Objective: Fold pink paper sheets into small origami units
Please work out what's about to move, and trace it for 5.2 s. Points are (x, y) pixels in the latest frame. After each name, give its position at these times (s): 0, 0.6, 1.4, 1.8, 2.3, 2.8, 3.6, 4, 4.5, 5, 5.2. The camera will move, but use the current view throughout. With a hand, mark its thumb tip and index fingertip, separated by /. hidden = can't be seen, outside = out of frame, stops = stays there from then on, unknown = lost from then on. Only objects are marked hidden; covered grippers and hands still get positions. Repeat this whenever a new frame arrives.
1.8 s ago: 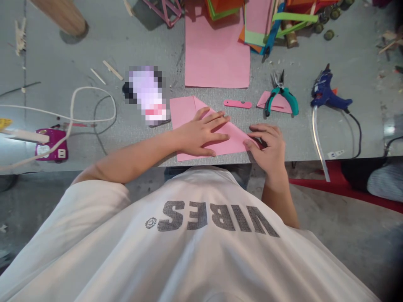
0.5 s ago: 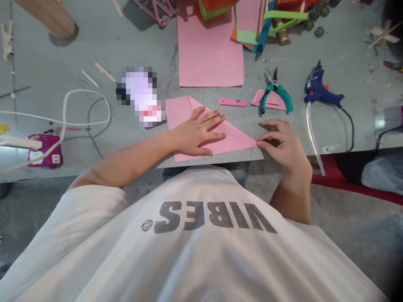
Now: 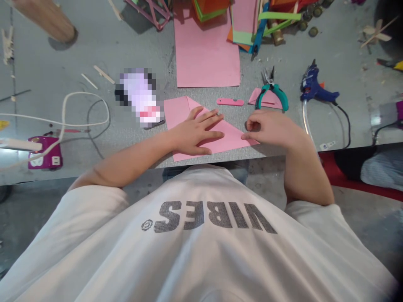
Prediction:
left hand: (212, 153)/(223, 137) (212, 152)/(225, 137) (213, 149)/(225, 135) (213, 151)/(223, 136) (214, 152)/(223, 137) (212, 148)/(222, 140) (211, 147)/(222, 127) (211, 147)/(222, 128) (210, 147)/(222, 128) (210, 148)/(222, 129) (210, 144)/(217, 120)
right hand: (242, 136)/(252, 134) (250, 139)/(263, 137) (246, 139)/(258, 136) (237, 139)/(243, 136) (235, 154)/(219, 146) (236, 153)/(220, 143) (229, 155)/(220, 142) stops

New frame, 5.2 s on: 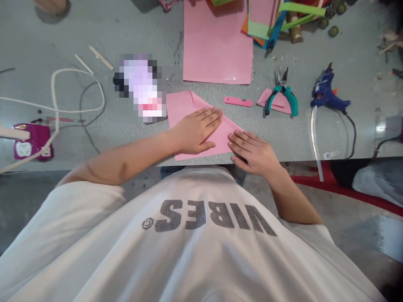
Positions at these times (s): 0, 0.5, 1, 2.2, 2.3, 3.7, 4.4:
folded pink paper sheet: (207, 131) (206, 133) (207, 133) (212, 131) (212, 130) (217, 120) (215, 129)
left hand: (213, 144)/(222, 120) (214, 139)/(202, 96) (214, 138)/(200, 97) (214, 139)/(199, 96) (214, 139)/(199, 96) (190, 150)/(203, 146) (199, 168)/(204, 151)
right hand: (231, 157)/(224, 145) (220, 153)/(218, 136) (200, 148)/(205, 112) (258, 157)/(265, 151) (260, 152)/(266, 152) (242, 154)/(230, 146) (209, 169)/(208, 151)

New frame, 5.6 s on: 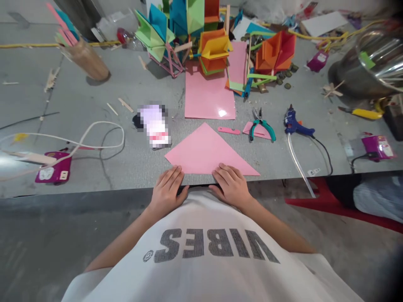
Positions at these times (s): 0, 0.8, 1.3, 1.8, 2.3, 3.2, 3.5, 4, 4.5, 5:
folded pink paper sheet: (207, 154) (234, 129) (216, 120) (211, 123) (215, 126) (226, 137) (217, 137) (216, 148) (216, 152) (216, 154)
left hand: (186, 186)/(187, 173) (216, 188)/(224, 148) (194, 118)/(191, 123) (184, 116)/(181, 126) (186, 119)/(182, 123) (178, 124)/(182, 126) (190, 125)/(177, 123) (195, 135)/(186, 121) (196, 131)/(193, 138) (199, 136)/(195, 141)
right hand: (210, 185)/(212, 174) (219, 174)/(219, 177) (222, 122)/(235, 98) (221, 119)/(225, 120) (224, 124)/(227, 120) (233, 119)/(238, 120) (237, 121)/(235, 125) (212, 136)/(211, 133) (203, 137)/(214, 143) (203, 135)/(210, 145)

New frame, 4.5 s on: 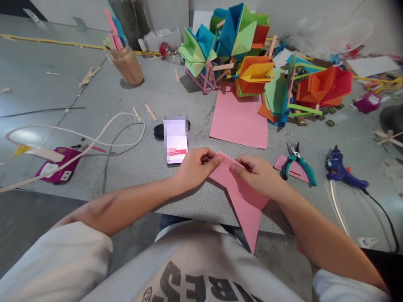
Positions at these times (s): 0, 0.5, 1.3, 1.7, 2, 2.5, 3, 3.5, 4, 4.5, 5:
folded pink paper sheet: (242, 189) (244, 192) (244, 194) (241, 188) (240, 192) (240, 196) (241, 195) (243, 195) (243, 197) (243, 197) (245, 199)
left hand: (224, 158)/(216, 165) (226, 165)/(219, 169) (224, 165)/(221, 166) (221, 157)/(221, 161) (220, 158)/(220, 163) (221, 157)/(219, 165) (216, 157)/(218, 160) (222, 163)/(220, 164) (223, 165)/(221, 167) (224, 165)/(222, 168) (225, 167)/(224, 171)
right hand: (229, 165)/(240, 175) (231, 164)/(236, 176) (229, 165)/(228, 173) (225, 162)/(225, 170) (226, 165)/(224, 172) (226, 167)/(226, 175) (227, 166)/(227, 173) (227, 168)/(227, 177) (228, 167)/(229, 180) stops

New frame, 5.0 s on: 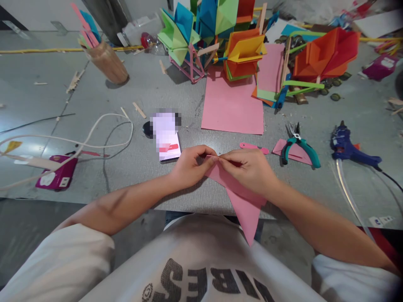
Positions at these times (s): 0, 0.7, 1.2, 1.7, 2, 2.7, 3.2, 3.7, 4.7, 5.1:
folded pink paper sheet: (241, 188) (241, 190) (236, 188) (234, 189) (236, 192) (235, 191) (231, 194) (228, 198) (222, 188) (225, 187)
left hand: (217, 157)/(217, 162) (217, 157)/(216, 161) (212, 154)/(213, 157) (212, 155)/(214, 157) (216, 157)/(215, 158) (212, 156)/(209, 159) (210, 158)/(210, 162) (208, 163)/(211, 167) (210, 158)/(207, 162) (209, 158)/(205, 163)
right hand: (218, 160)/(223, 173) (220, 160)/(228, 174) (220, 159)/(220, 168) (220, 160)/(220, 170) (220, 162)/(219, 170) (219, 164)/(221, 172) (219, 165)/(220, 175) (217, 169)/(220, 178) (217, 165)/(221, 171) (222, 160)/(219, 167)

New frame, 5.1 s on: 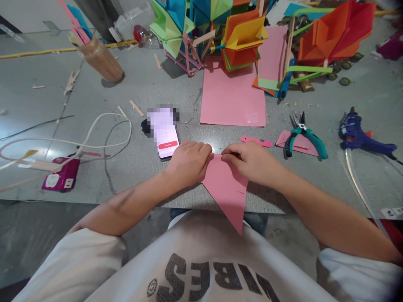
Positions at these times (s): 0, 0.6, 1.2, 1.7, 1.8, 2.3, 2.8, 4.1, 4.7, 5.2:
folded pink paper sheet: (227, 182) (233, 181) (232, 171) (230, 170) (230, 170) (230, 168) (238, 149) (242, 146) (239, 164) (227, 179)
left hand: (209, 153)/(206, 158) (215, 157)/(209, 162) (209, 150)/(207, 155) (209, 149)/(210, 153) (209, 150)/(210, 154) (209, 150)/(211, 152) (201, 140)/(203, 145) (189, 128)/(194, 129) (212, 156)/(211, 164) (217, 164)/(205, 172)
right hand: (223, 155)/(221, 162) (222, 157)/(222, 161) (234, 143)/(234, 147) (229, 142)/(227, 146) (229, 143)/(227, 147) (229, 144)/(226, 142) (256, 118)/(252, 114) unknown

